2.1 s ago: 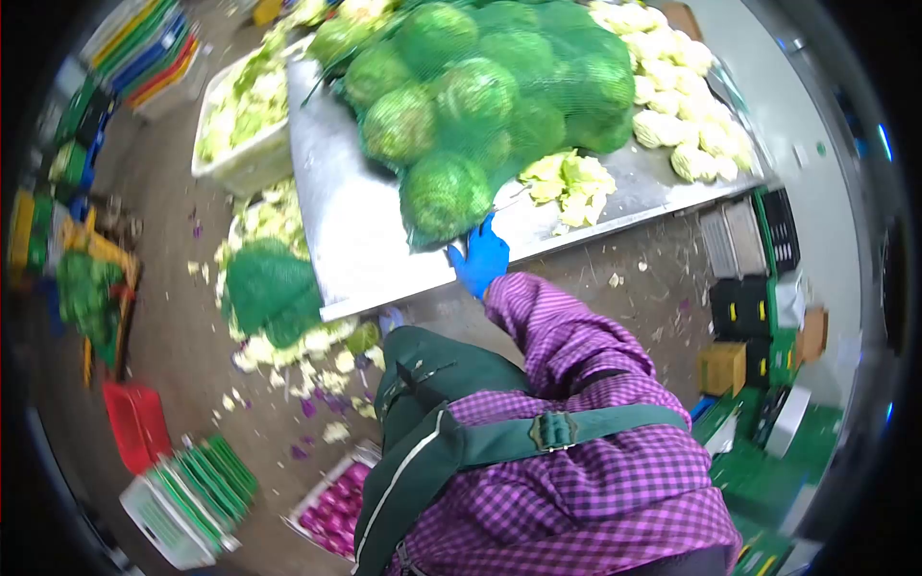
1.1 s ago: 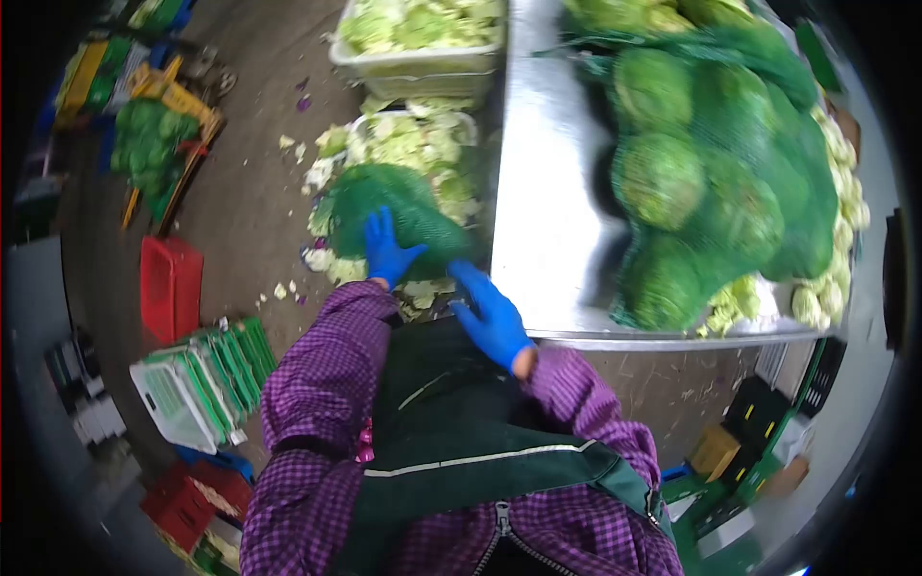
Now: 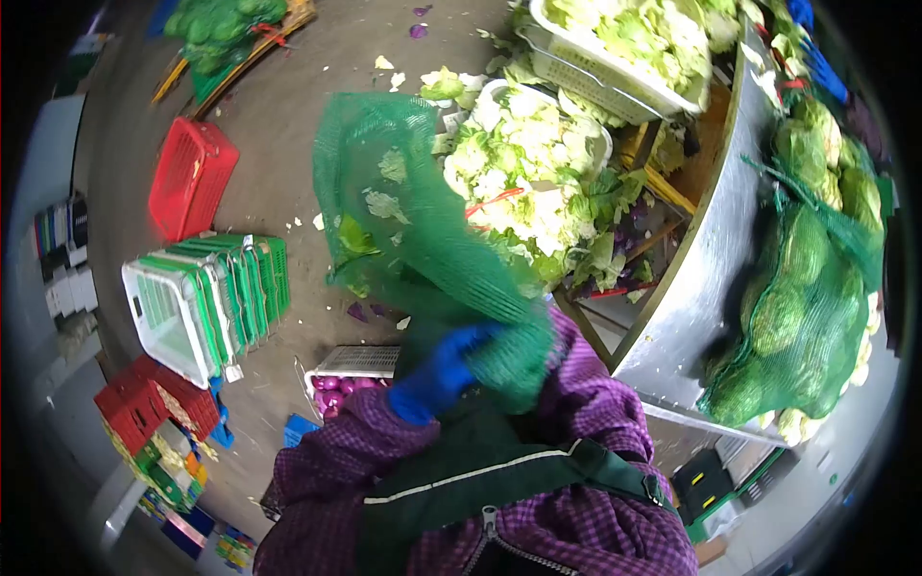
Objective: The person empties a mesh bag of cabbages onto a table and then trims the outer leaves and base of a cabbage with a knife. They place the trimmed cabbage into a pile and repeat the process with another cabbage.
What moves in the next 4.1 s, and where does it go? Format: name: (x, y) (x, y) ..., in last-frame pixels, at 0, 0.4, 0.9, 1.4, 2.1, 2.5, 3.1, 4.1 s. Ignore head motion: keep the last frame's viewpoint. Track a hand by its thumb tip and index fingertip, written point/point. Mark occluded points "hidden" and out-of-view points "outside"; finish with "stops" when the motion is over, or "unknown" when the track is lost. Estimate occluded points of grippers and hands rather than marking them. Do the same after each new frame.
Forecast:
empty green mesh bag: (425, 238) (615, 205) (752, 141) (782, 197) (677, 311) (480, 253) (529, 255) (595, 282)
left hand: (475, 354)/(494, 325) (499, 299)/(478, 266) (348, 218)/(367, 187) (86, 288)/(120, 164) (692, 408)/(708, 342) (511, 439)/(557, 394) (391, 280)/(408, 262) (657, 363)/(688, 306)
right hand: (464, 264)/(466, 229) (572, 273)/(578, 236) (860, 238)/(853, 225) unknown

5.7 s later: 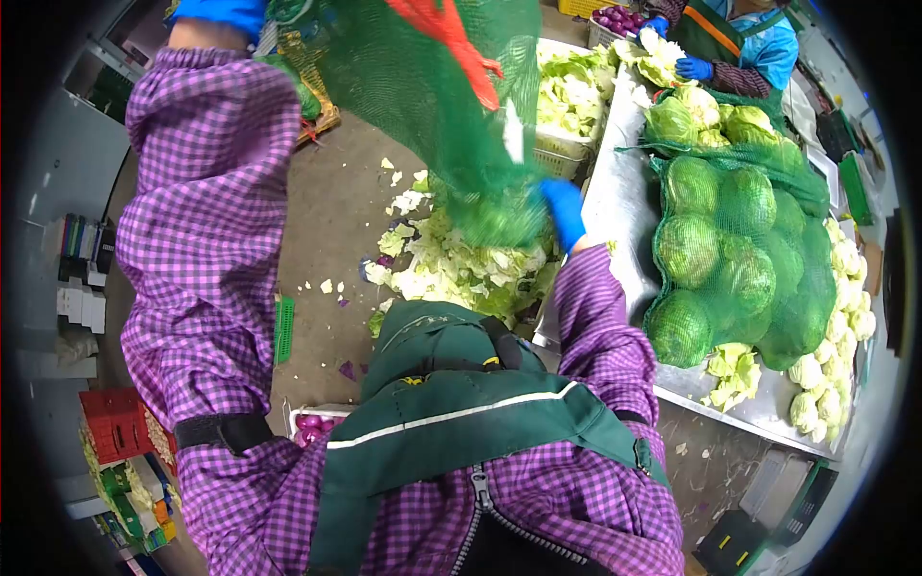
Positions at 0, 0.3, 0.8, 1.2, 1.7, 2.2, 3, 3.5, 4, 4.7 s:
empty green mesh bag: hidden (457, 105) (494, 108) (504, 111) (442, 99) (464, 116) (422, 295) (265, 323) (208, 273) (208, 273)
heap of loose cabbage leaves: (468, 262) (468, 262) (468, 262) (468, 262) (468, 262) (468, 262) (468, 262) (468, 262) (468, 262) (486, 207)

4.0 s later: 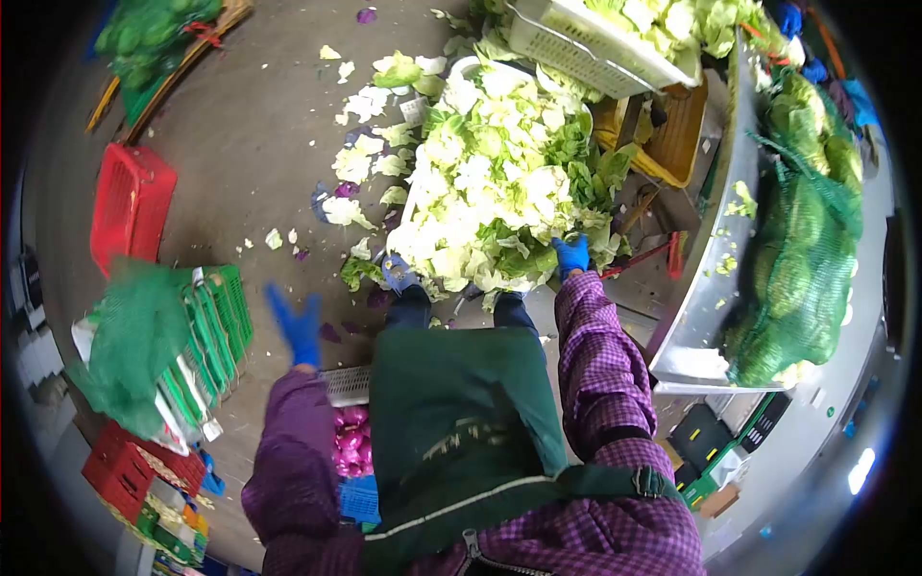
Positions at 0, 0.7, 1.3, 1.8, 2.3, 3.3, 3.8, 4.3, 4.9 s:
knife: hidden hidden hidden hidden hidden (745, 353) (745, 353) (734, 361) (762, 385)
heap of loose cabbage leaves: (490, 180) (515, 152) (507, 161) (509, 155) (500, 164) (605, 231) stops
left hand: (306, 301)/(266, 285) (481, 205)/(484, 168) (483, 249)/(477, 213) (493, 206)/(482, 185) (508, 158)/(496, 125) (690, 299)/(692, 269) (739, 402)/(782, 380) (743, 401)/(767, 387) (833, 331)/(841, 322)
right hand: (547, 235)/(576, 227) (508, 199)/(525, 186) (490, 238)/(521, 214) (505, 216)/(525, 197) (501, 157)/(510, 145) (752, 390)/(755, 384) (744, 360)/(750, 362) (739, 360)/(730, 352) (755, 395)/(756, 385)

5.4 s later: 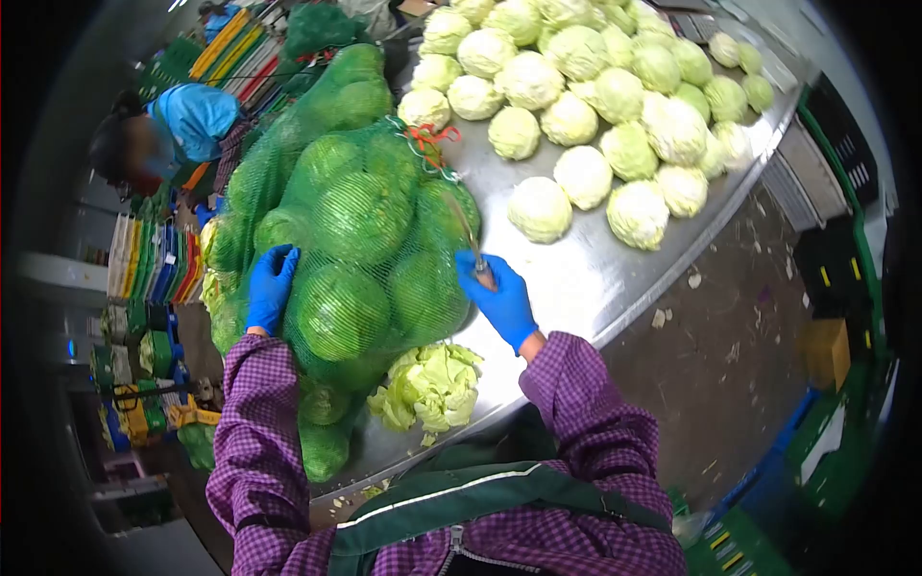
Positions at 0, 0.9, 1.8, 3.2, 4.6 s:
green mesh bag of cabbages: (360, 266) (367, 273) (335, 309) (316, 345) (316, 339)
knife: (473, 248) (439, 150) (381, 193) (294, 286) (275, 399)
green cabbage: (340, 311) (293, 325) (276, 353) (282, 414) (282, 414)
left hand: (296, 254)/(289, 248) (258, 262)/(254, 281) (247, 325)/(243, 324) (296, 443)/(253, 433) (293, 440)/(253, 429)
right hand: (463, 279)/(467, 262) (421, 155)/(426, 144) (383, 208)/(384, 208) (289, 291)/(307, 277) (273, 408)/(287, 399)

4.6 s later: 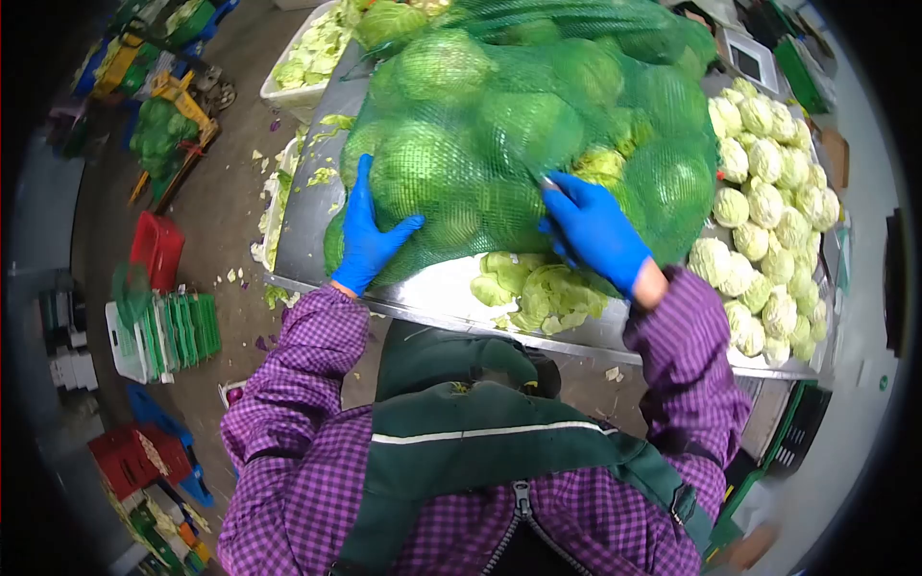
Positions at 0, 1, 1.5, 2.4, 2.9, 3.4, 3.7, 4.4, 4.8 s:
green mesh bag of cabbages: (519, 151) (510, 149) (517, 162) (504, 148) (499, 155) (497, 156) (508, 152) (501, 180) (489, 180)
knife: (547, 184) (451, 149) (415, 139) (299, 118) (353, 114) (316, 149) (295, 172) (476, 367) (477, 212)
green cabbage: (424, 170) (424, 170) (424, 170) (424, 170) (424, 170) (424, 170) (424, 170) (424, 170) (393, 197)
left hand: (422, 220)/(366, 159) (374, 271)/(365, 205) (367, 285)/(374, 278) (332, 204)/(331, 162) (332, 200)/(329, 193) (320, 217)/(319, 206) (338, 274)/(354, 252) (338, 335)/(342, 319) (318, 213)/(313, 170)
right hand: (545, 192)/(536, 193) (432, 146)/(461, 157) (402, 125)/(418, 143) (291, 141)/(308, 126) (341, 117)/(358, 133) (340, 138)/(356, 154) (284, 186)/(302, 180) (457, 392)/(481, 375) (438, 242)/(449, 235)

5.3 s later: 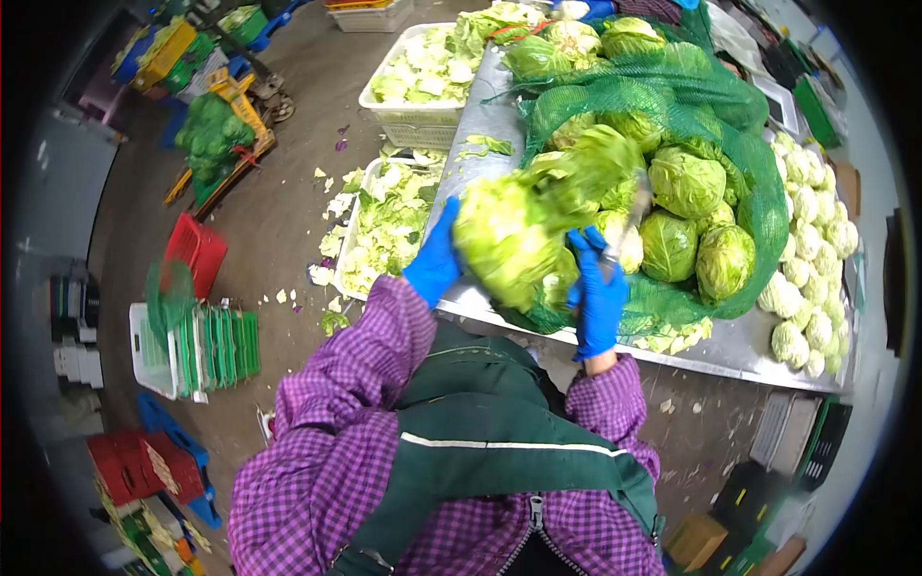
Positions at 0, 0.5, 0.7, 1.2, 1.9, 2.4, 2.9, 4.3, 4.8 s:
knife: (625, 233) (458, 238) (484, 231) (465, 235) (470, 258) (464, 259) (472, 234) hidden hidden
green cabbage: (507, 238) (425, 231) (429, 235) (425, 238) (445, 224) (442, 221) (443, 222) (435, 225) (436, 218)
left hand: (457, 198)/(493, 199) (415, 214)/(413, 189) (425, 216)/(421, 191) (416, 234)/(422, 201) (452, 234)/(444, 176) (449, 233)/(449, 176) (442, 225)/(448, 174) (431, 216)/(435, 187) (425, 215)/(418, 181)
right hand: (577, 260)/(577, 242) (428, 248)/(461, 236) (459, 229)/(476, 222) (452, 229)/(471, 212) (463, 264)/(474, 260) (456, 263)/(467, 264) (470, 246)/(479, 245) (463, 220)/(475, 194) (472, 238)/(490, 217)

